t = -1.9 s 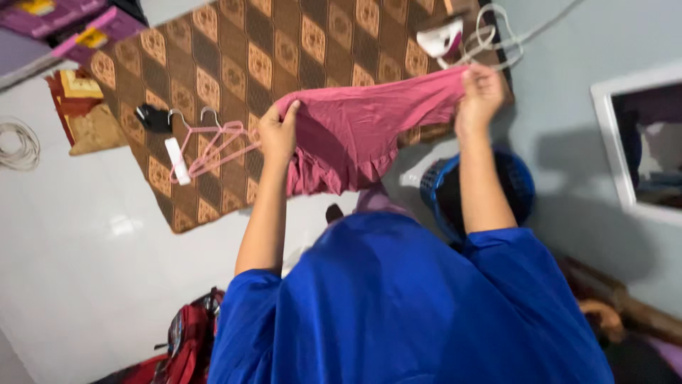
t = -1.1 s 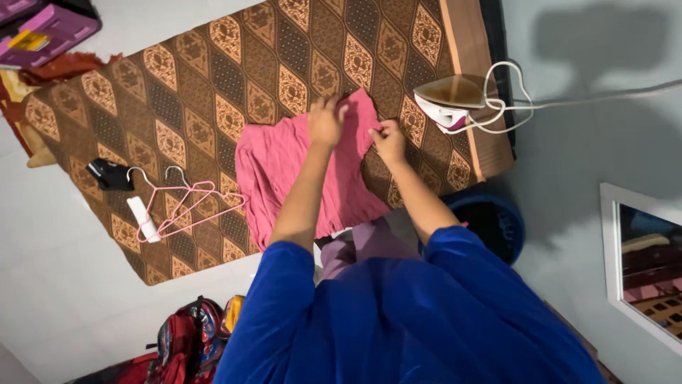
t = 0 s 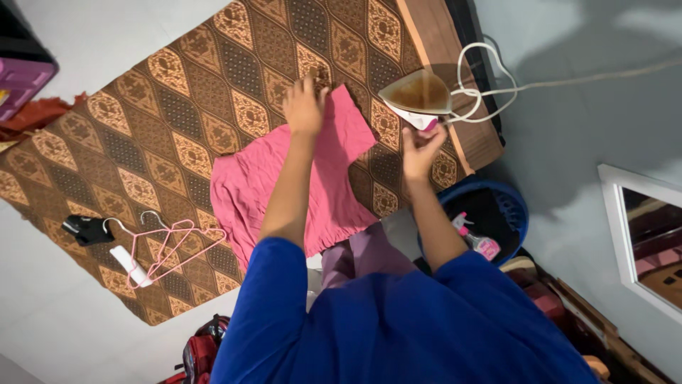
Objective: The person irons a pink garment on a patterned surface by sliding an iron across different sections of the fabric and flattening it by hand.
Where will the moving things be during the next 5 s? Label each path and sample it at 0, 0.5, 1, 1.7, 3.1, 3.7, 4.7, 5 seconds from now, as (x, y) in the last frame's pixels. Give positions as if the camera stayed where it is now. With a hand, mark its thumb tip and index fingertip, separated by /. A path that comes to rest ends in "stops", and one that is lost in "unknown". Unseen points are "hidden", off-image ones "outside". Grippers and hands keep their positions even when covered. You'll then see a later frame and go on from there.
white and magenta corded iron: (418, 101) (343, 174) (333, 145) (327, 171) (333, 145) (348, 192) (318, 217) (279, 201)
left hand: (327, 86)/(311, 73) (318, 212)/(288, 187) (325, 221)/(282, 197) (327, 224)/(281, 199) (327, 224)/(282, 199) (321, 223)/(277, 199) (315, 214)/(281, 198) (318, 224)/(280, 209)
right hand: (406, 131)/(430, 124) (337, 170)/(354, 160) (341, 131)/(346, 117) (328, 152)/(347, 150) (336, 122)/(353, 110) (354, 165)/(372, 162) (323, 192)/(337, 179) (291, 174)/(306, 160)

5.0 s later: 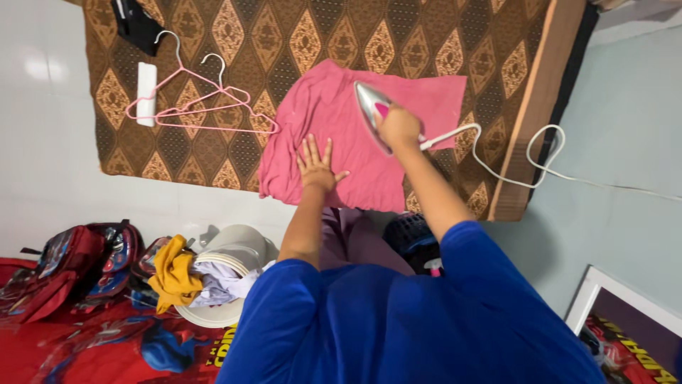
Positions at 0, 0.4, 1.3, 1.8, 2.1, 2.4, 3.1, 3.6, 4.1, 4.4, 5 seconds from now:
white and magenta corded iron: (379, 115) (373, 61) (342, 102) (330, 87) (356, 132) (391, 121) (411, 109) (414, 147) (456, 98) (445, 107) (392, 137)
left hand: (349, 173)/(328, 137) (343, 177)/(324, 138) (338, 182)/(321, 139) stops
right hand: (375, 113)/(392, 113) (369, 52)/(387, 54) (338, 101)/(356, 102) (323, 87)/(338, 94) (351, 128)/(366, 125) (394, 119)/(404, 124) (410, 107)/(422, 108) (413, 144)/(431, 146) (455, 91)/(469, 103) (446, 104)/(452, 109) (388, 138)/(403, 132)

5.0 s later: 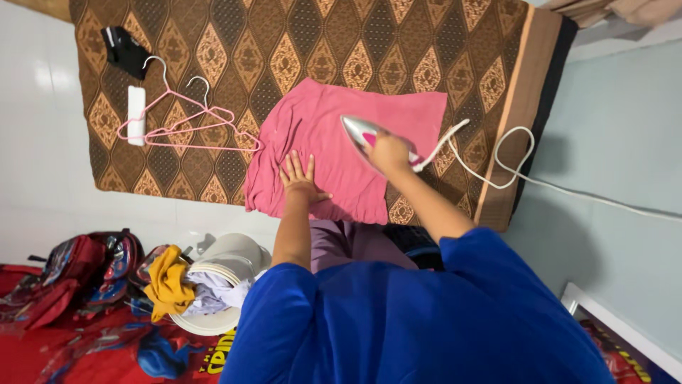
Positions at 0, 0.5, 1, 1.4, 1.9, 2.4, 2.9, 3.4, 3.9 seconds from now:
white and magenta corded iron: (370, 144) (353, 83) (340, 143) (350, 171) (420, 175) (488, 125) (483, 126) (480, 133) (480, 133)
left hand: (331, 197)/(310, 154) (331, 199)/(312, 154) (323, 203)/(308, 149) (319, 205)/(304, 149) (310, 199)/(310, 158) (320, 189)/(321, 169) (328, 195)/(324, 181) (329, 204)/(326, 193) (332, 208)/(330, 197)
right hand: (366, 145)/(382, 139) (349, 79)/(367, 78) (337, 139)/(353, 138) (344, 168)/(362, 167) (420, 163)/(430, 176) (479, 123)/(488, 127) (465, 128)/(476, 127) (414, 135)/(422, 123) (427, 100)/(427, 96)

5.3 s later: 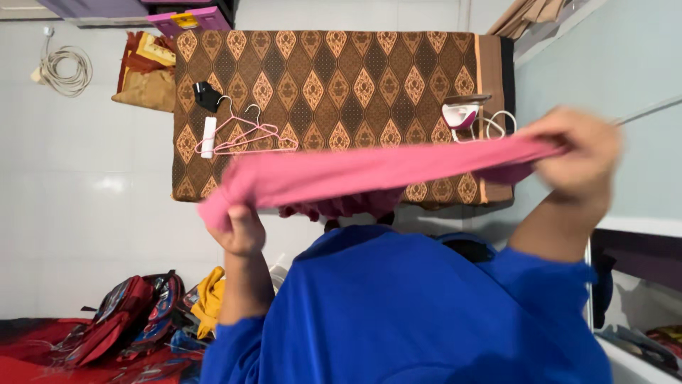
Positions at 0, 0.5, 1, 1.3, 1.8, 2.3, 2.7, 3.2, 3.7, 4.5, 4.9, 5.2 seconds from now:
pink garment: (357, 178) (309, 74) (332, 29) (324, 93) (324, 103) (323, 111) (323, 105) stops
white and magenta corded iron: (462, 113) (462, 113) (462, 113) (462, 113) (462, 113) (465, 113) (386, 134) (401, 134) (424, 140) (381, 84) (375, 53) (375, 88)
left hand: (242, 188)/(259, 177) (255, 3)/(258, 26) (306, 57)/(306, 66) (329, 154)/(332, 163) (324, 171)/(321, 171) (328, 175)/(325, 174) (327, 179)/(325, 180) (355, 179)/(355, 163) (353, 182)/(354, 168) (373, 180)/(356, 155) stops
right hand: (531, 135)/(528, 134) (548, 1)/outside unknown

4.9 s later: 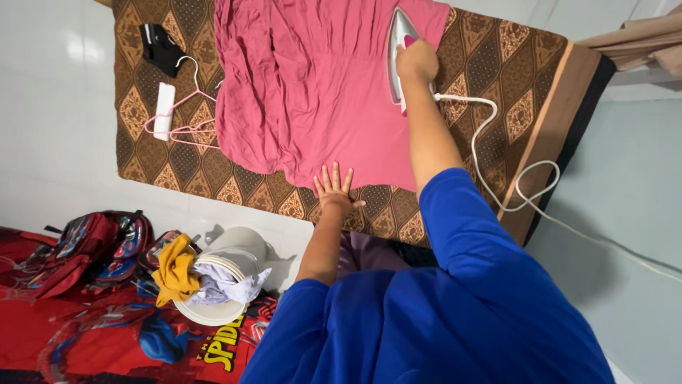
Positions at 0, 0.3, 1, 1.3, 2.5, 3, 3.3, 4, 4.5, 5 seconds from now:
white and magenta corded iron: (405, 55) (391, 108) (431, 170) (410, 178) (359, 84) (325, 154) (319, 199) (384, 198) (443, 164) (459, 212)
left hand: (365, 203)/(351, 167) (367, 205)/(354, 166) (362, 210)/(352, 168) (359, 210)/(351, 172) (336, 217)/(337, 181) (304, 207)/(305, 195) (297, 199)/(298, 190) (326, 205)/(340, 192) (328, 206)/(340, 191) (355, 182)/(352, 174)
right hand: (398, 48)/(413, 53) (386, 103)/(401, 109) (430, 160)/(444, 170) (407, 169)/(422, 175) (363, 75)/(381, 80) (322, 143)/(337, 144) (312, 192)/(327, 190) (376, 183)/(393, 182) (431, 150)/(445, 159) (436, 198)/(451, 196)

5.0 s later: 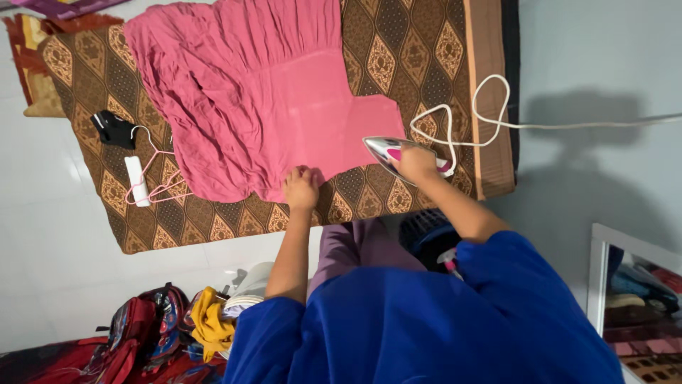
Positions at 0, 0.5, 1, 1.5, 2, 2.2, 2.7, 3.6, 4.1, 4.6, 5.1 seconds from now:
pink garment: (258, 103) (258, 103) (248, 88) (255, 99) (259, 119) (267, 124) (267, 123) (266, 99) (263, 94) stops
white and magenta corded iron: (399, 158) (397, 149) (399, 151) (392, 124) (370, 129) (332, 177) (275, 166) (434, 172) (412, 135) (335, 103) (320, 41)
left hand: (314, 176)/(309, 171) (340, 125)/(332, 114) (377, 94)/(377, 87) (364, 97)/(363, 82) (288, 204)/(277, 207) (288, 197)/(290, 201) (293, 200)/(295, 207) (273, 183)/(278, 186) (298, 181)/(289, 178) (343, 172)/(325, 149) (348, 176)/(324, 148)
right hand: (388, 158)/(403, 151) (386, 149)/(400, 145) (385, 155)/(397, 151) (384, 124)/(396, 124) (362, 132)/(379, 130) (325, 178)/(337, 166) (264, 168)/(271, 156) (431, 173)/(441, 170) (410, 139)/(420, 132) (329, 100)/(342, 95) (314, 35)/(330, 30)

